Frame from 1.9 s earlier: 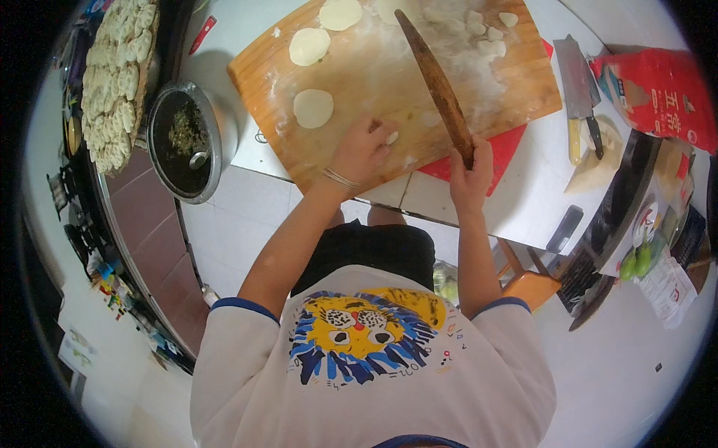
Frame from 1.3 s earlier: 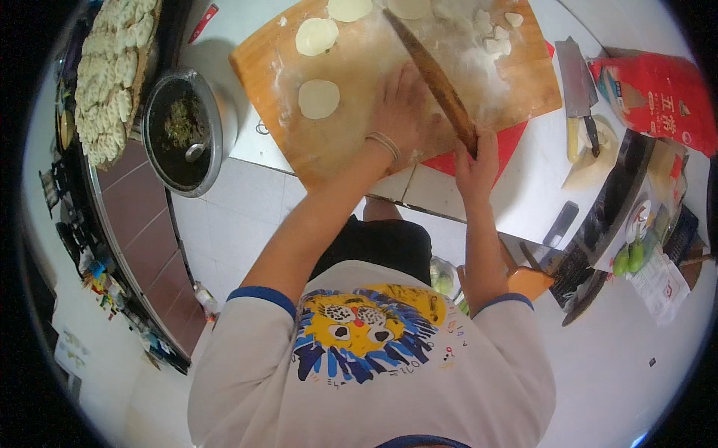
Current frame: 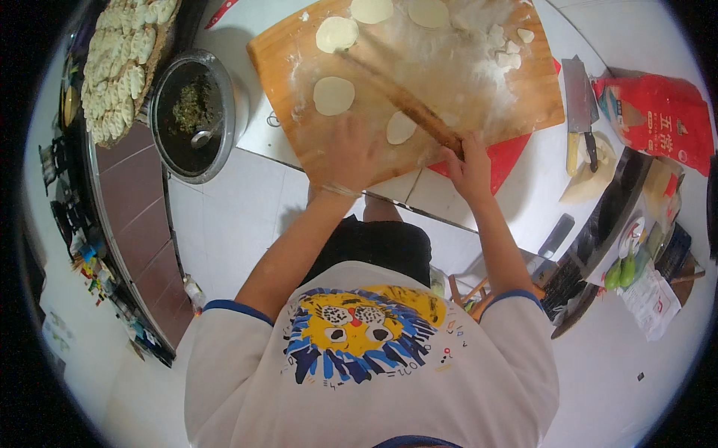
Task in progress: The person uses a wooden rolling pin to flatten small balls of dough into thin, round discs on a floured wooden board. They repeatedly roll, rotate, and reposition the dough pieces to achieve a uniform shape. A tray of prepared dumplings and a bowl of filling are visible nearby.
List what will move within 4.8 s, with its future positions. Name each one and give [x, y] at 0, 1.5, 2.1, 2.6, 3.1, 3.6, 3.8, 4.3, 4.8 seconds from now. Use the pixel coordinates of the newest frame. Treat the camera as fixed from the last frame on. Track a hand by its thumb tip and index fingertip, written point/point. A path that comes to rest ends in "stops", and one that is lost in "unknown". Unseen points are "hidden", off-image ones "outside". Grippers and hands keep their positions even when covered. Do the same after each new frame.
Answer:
wooden rolling pin: [417, 110] [402, 113] [404, 113] [432, 108] [390, 122] [391, 118] [405, 129] [469, 101] [492, 104]
piece of white dough: [402, 128] [402, 128] [423, 137] [386, 128] [386, 128] [398, 126] [411, 142] [395, 50] [393, 36]
left hand: [384, 136]/[366, 111] [395, 113]/[390, 78] [404, 140]/[408, 132] [397, 186]/[401, 164] [356, 133]/[340, 96] [386, 132]/[390, 101] [395, 143]/[403, 124] [399, 66]/[400, 48] [457, 44]/[453, 34]
right hand: [442, 151]/[454, 134] [436, 136]/[442, 112] [435, 148]/[436, 150] [453, 150]/[460, 140] [412, 118]/[423, 82] [429, 142]/[434, 122] [430, 158]/[441, 140] [477, 140]/[468, 150] [497, 146]/[486, 153]

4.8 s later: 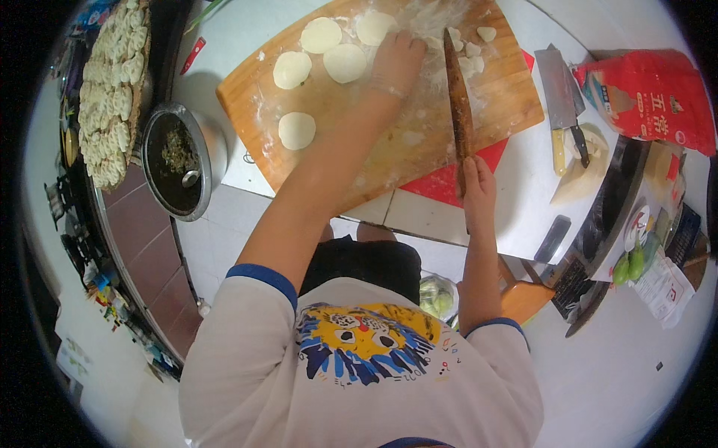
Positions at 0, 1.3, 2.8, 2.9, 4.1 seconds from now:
wooden rolling pin: [460, 114] [379, 146] [370, 144] [369, 143] [339, 166]
piece of white dough: hidden [347, 176] [365, 172] [366, 172] [349, 177]
left hand: [419, 56]/[414, 47] [306, 162]/[291, 128] [360, 162]/[368, 156] [361, 162]/[368, 156] [311, 182]/[290, 152]
right hand: [468, 158]/[458, 166] [408, 185]/[417, 166] [394, 184]/[405, 172] [398, 183]/[409, 169] [370, 157]/[370, 121]

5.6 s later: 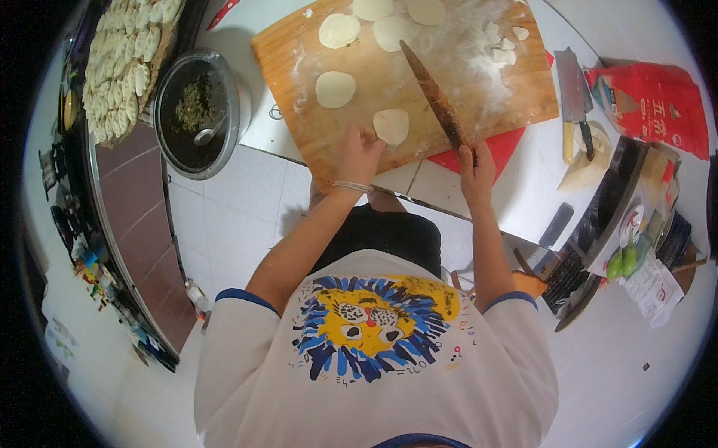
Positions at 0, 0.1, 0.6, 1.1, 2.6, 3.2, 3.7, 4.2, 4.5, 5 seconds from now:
wooden rolling pin: [442, 110] [430, 113] [392, 114] [408, 110] [505, 111] [468, 106] [394, 127] [394, 116] [392, 128] [434, 115]
piece of white dough: [390, 125] [388, 126] [388, 126] [413, 96] hidden [455, 46] stops
left hand: [379, 144]/[370, 136] [370, 154]/[358, 142] [359, 102]/[346, 67] [375, 132]/[361, 102] [461, 45]/[462, 28] [435, 124]/[425, 87] [361, 116]/[346, 81] [365, 108]/[345, 74] [363, 127]/[343, 96] [397, 150]/[387, 119]
right hand: [460, 148]/[466, 147] [454, 149]/[463, 144] [418, 104]/[434, 74] [440, 144]/[433, 150] [507, 147]/[480, 149] [470, 146]/[464, 153] [420, 131]/[430, 108] [425, 104]/[437, 73] [428, 144]/[435, 123] [463, 142]/[472, 126]

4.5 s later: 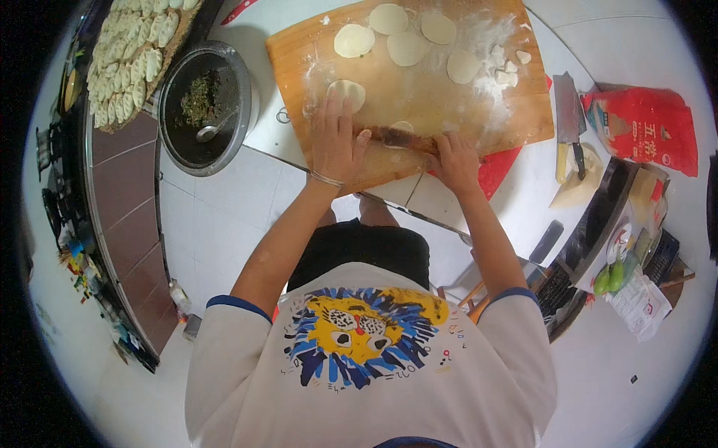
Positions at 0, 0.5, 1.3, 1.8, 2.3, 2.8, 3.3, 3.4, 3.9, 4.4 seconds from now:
wooden rolling pin: [395, 138] [436, 128] [396, 154] [397, 155] [439, 121] [406, 118] [398, 141] [399, 147] [475, 105] [478, 102]
piece of white dough: [402, 129] [402, 129] [402, 129] [402, 129] [402, 129] [402, 129] [402, 129] [402, 129] [424, 128] [418, 119]
left hand: [367, 135]/[351, 103] [399, 160]/[391, 129] [368, 168]/[358, 131] [360, 172]/[349, 138] [416, 153]/[410, 123] [372, 134]/[361, 99] [367, 154]/[351, 120] [365, 167]/[352, 134] [416, 121]/[413, 103] [408, 111]/[409, 106]
right hand: [427, 156]/[436, 136] [462, 156]/[471, 140] [430, 151]/[438, 123] [431, 167]/[434, 144] [451, 164]/[464, 150] [437, 123]/[449, 96] [432, 141]/[440, 112] [431, 162]/[437, 140] [472, 148]/[486, 142] [472, 145]/[484, 143]

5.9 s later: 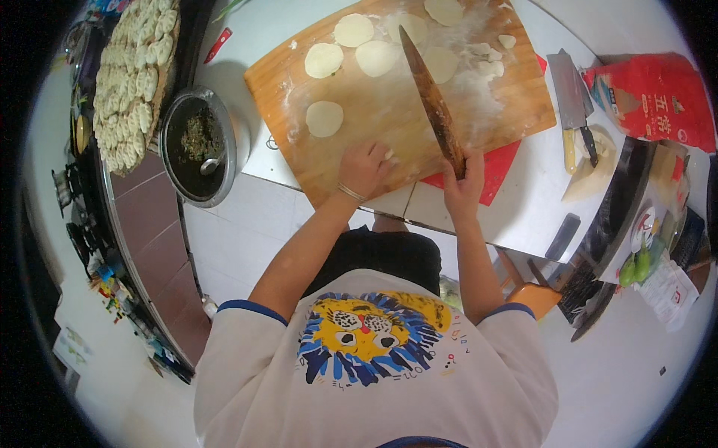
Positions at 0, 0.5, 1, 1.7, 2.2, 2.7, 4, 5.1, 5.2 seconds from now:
wooden rolling pin: [438, 110] [444, 115] [402, 152] [384, 159] [398, 128] [437, 134] [384, 156] [444, 124] [445, 127]
piece of white dough: [388, 155] [389, 155] [390, 157] [390, 157] [406, 143] [393, 151] [383, 142] [391, 152] [391, 159]
left hand: [393, 162]/[385, 150] [427, 146]/[408, 116] [362, 157]/[335, 122] [355, 168]/[334, 134] [394, 154]/[385, 133] [394, 149]/[384, 140] [354, 156]/[340, 123] [383, 142]/[382, 133] [388, 154]/[387, 147]
right hand: [444, 161]/[455, 151] [448, 170]/[462, 161] [438, 168]/[442, 148] [414, 153]/[420, 121] [432, 161]/[427, 171] [451, 168]/[467, 153] [421, 147]/[425, 116] [456, 163]/[466, 154] [456, 167]/[467, 157]

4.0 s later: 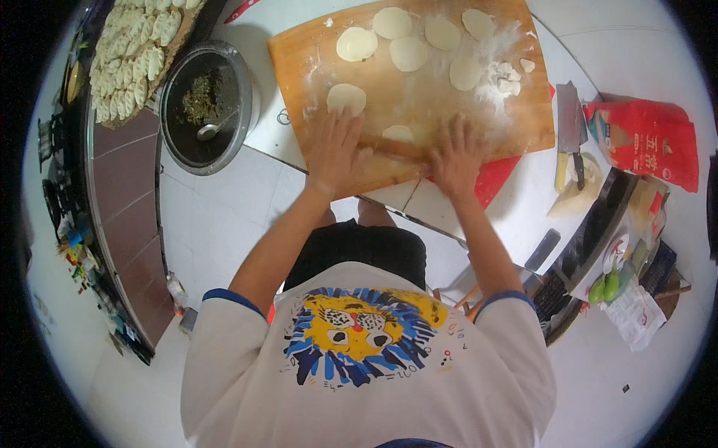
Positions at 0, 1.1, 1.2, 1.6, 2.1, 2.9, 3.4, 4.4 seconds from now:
wooden rolling pin: [395, 149] [456, 128] [456, 132] [443, 145] [405, 164] [468, 123] [496, 143] [491, 140]
piece of white dough: [397, 136] [400, 146] [401, 153] [411, 146] [411, 146] [425, 155] [422, 160] [403, 86]
left hand: [365, 145]/[358, 110] [395, 136]/[395, 127] [399, 148]/[398, 141] [374, 155]/[370, 134] [374, 166]/[369, 133] [436, 142]/[435, 117] [419, 150]/[419, 137] [420, 144]/[430, 129]
right hand: [431, 146]/[440, 118] [461, 167]/[473, 159] [461, 170]/[472, 163] [459, 172]/[471, 154] [429, 169]/[444, 139] [470, 150]/[462, 158] [493, 170]/[482, 172] [486, 178]/[478, 177]

